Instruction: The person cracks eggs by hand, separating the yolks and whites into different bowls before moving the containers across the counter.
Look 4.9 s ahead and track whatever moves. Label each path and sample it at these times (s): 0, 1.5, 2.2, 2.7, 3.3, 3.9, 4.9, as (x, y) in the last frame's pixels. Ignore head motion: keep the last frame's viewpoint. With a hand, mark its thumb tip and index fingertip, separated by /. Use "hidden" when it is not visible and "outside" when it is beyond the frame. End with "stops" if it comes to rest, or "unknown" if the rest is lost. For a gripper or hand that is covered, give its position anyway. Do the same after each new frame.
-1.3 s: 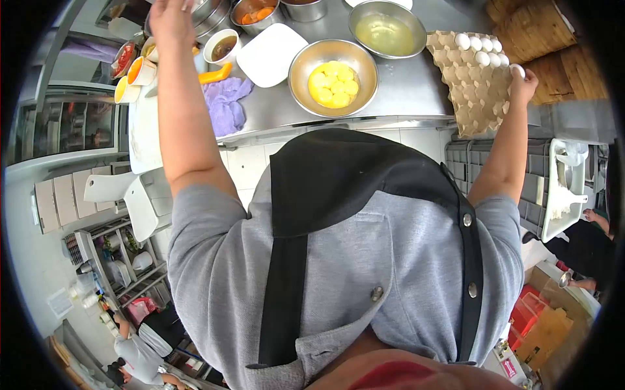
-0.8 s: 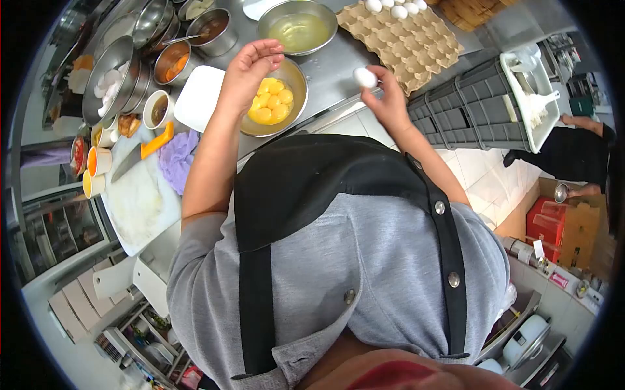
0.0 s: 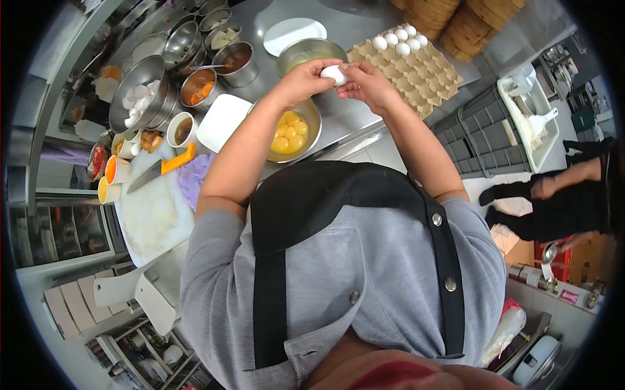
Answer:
white egg: (334, 75) (308, 52) (323, 28) (312, 33) (304, 36) (319, 43) (332, 33)
left hand: (333, 84)/(343, 66) (304, 47)/(309, 47) (291, 48)/(292, 39) (308, 40)/(300, 26) (300, 42)/(294, 27) (313, 45)/(306, 33) (305, 52)/(299, 38)
right hand: (345, 69)/(339, 70) (318, 48)/(312, 45) (338, 22)/(328, 22) (322, 23)/(319, 23) outside (327, 37)/(321, 34) (345, 27)/(335, 28)

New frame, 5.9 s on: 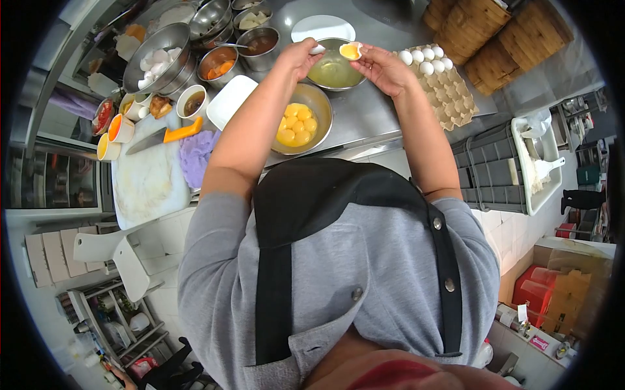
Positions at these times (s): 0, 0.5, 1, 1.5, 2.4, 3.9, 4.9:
white egg: (350, 51) (313, 105) (292, 80) hidden hidden hidden hidden
white egg: (438, 66) (438, 66) (438, 66) (438, 65) (436, 63) (427, 63) (380, 108)
left hand: (317, 42)/(320, 42) (307, 45)/(306, 26) (282, 77)/(302, 60) (150, 47)/(134, 44) (306, 73)/(311, 61) (312, 80)/(316, 70) (355, 95)/(367, 79)
right hand: (363, 49)/(353, 46) (322, 104)/(311, 93) (313, 83)/(310, 66) (429, 62)/(429, 54) (436, 69)/(437, 56) (433, 69)/(429, 57) (382, 113)/(384, 99)

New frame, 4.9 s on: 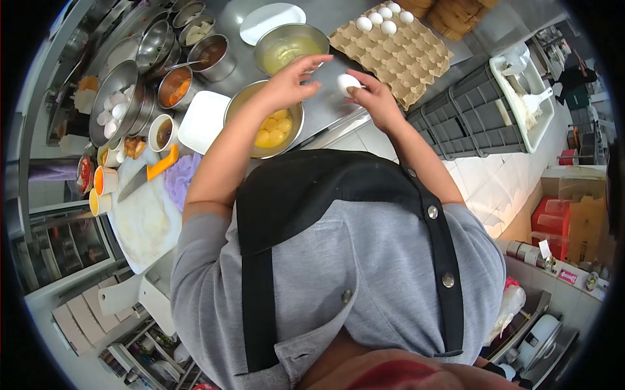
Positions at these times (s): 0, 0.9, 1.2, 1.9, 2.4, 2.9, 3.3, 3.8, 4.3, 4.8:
white egg: (349, 84) (295, 38) (295, 37) (284, 34) (299, 16) (290, 24) (278, 21) (270, 26) (273, 21) (288, 25)
left hand: (317, 78)/(326, 58) (289, 39)/(295, 33) (288, 37)/(292, 36) (268, 32)/(274, 29) (265, 35)/(265, 25) (280, 32)/(278, 19) (270, 28)/(268, 17) (267, 28)/(264, 16) (268, 25)/(267, 13) (276, 25)/(273, 14)
right hand: (351, 88)/(350, 73) (289, 48)/(286, 31) (290, 44)/(287, 33) (298, 36)/(290, 29) (311, 15)/(303, 9) (300, 21)/(294, 9) (290, 16)/outside outside outside (299, 29)/(296, 14)

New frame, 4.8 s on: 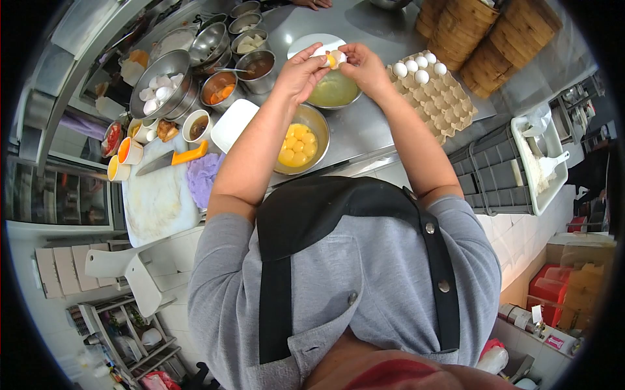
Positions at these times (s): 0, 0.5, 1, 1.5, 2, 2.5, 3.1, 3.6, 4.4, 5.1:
white egg: (332, 59) (352, 46) (349, 55) (338, 63) (354, 47) (279, 103) (176, 82) hidden hidden hidden
white egg: (421, 77) (421, 77) (421, 77) (421, 77) (421, 77) (421, 77) (421, 77) (420, 74) (386, 143) (349, 88)
left hand: (322, 57)/(322, 46) (327, 82)/(325, 65) (327, 63)/(325, 57) (315, 55)/(321, 56) (321, 57)/(315, 50) (275, 103)/(283, 88) (166, 82)/(176, 69) (160, 58)/(155, 53) (329, 94)/(335, 86) (349, 91)/(361, 81)
right hand: (341, 64)/(341, 50) (362, 49)/(360, 42) (360, 53)/(356, 46) (351, 62)/(345, 54) (366, 50)/(359, 40) (318, 125)/(302, 113) (347, 84)/(346, 66) (416, 76)/(422, 68) (383, 150)/(393, 138) (359, 78)/(357, 81)

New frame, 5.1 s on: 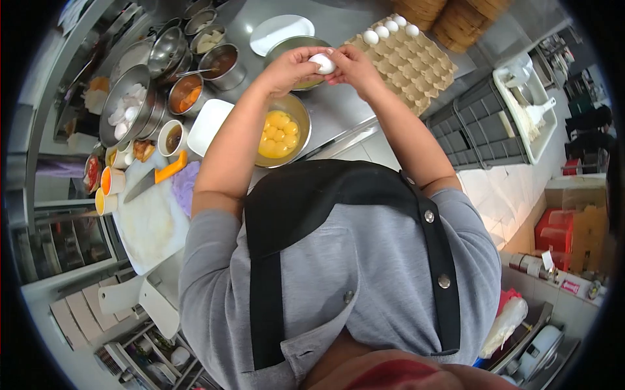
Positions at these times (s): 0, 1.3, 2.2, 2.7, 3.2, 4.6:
white egg: (321, 64) (304, 39) (295, 36) (290, 38) (304, 36) (255, 119)
left hand: (321, 68)/(332, 56) (275, 43)/(279, 41) (284, 35)/(287, 28) (282, 35)/(286, 28) (293, 32)/(291, 26) (246, 123)/(255, 103)
right hand: (330, 52)/(328, 56) (318, 35)/(309, 28) (309, 15)/(299, 1) (319, 12)/outside (314, 36)/(310, 25) (273, 115)/(265, 107)

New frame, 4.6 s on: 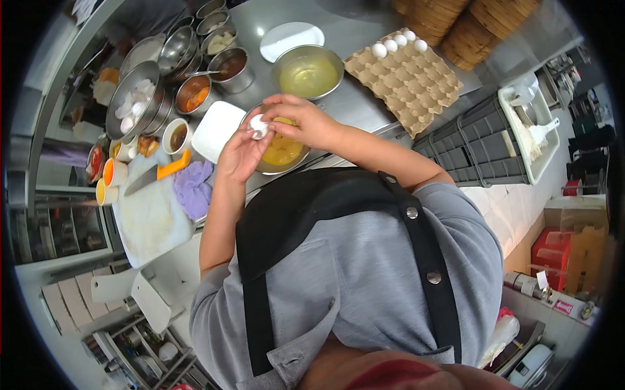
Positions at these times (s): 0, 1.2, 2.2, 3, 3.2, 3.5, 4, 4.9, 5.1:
white egg: (379, 51) (368, 126) (328, 78) (312, 60) (316, 58) (313, 53) (312, 45) (295, 49) (298, 47)
left hand: (250, 129)/(260, 110) (242, 83)/(244, 69) (327, 85)/(337, 65) (307, 64)/(311, 54) (305, 61)/(309, 54) (290, 55)/(298, 48) (289, 56)/(288, 41) (291, 53)/(290, 38) (294, 52)/(292, 36)
right hand: (277, 123)/(269, 114) (368, 133)/(369, 116) (333, 67)/(334, 69) (307, 68)/(305, 53) (309, 65)/(307, 52) (324, 52)/(316, 45) (323, 41)/(317, 32) (325, 14)/outside (323, 32)/(317, 17)

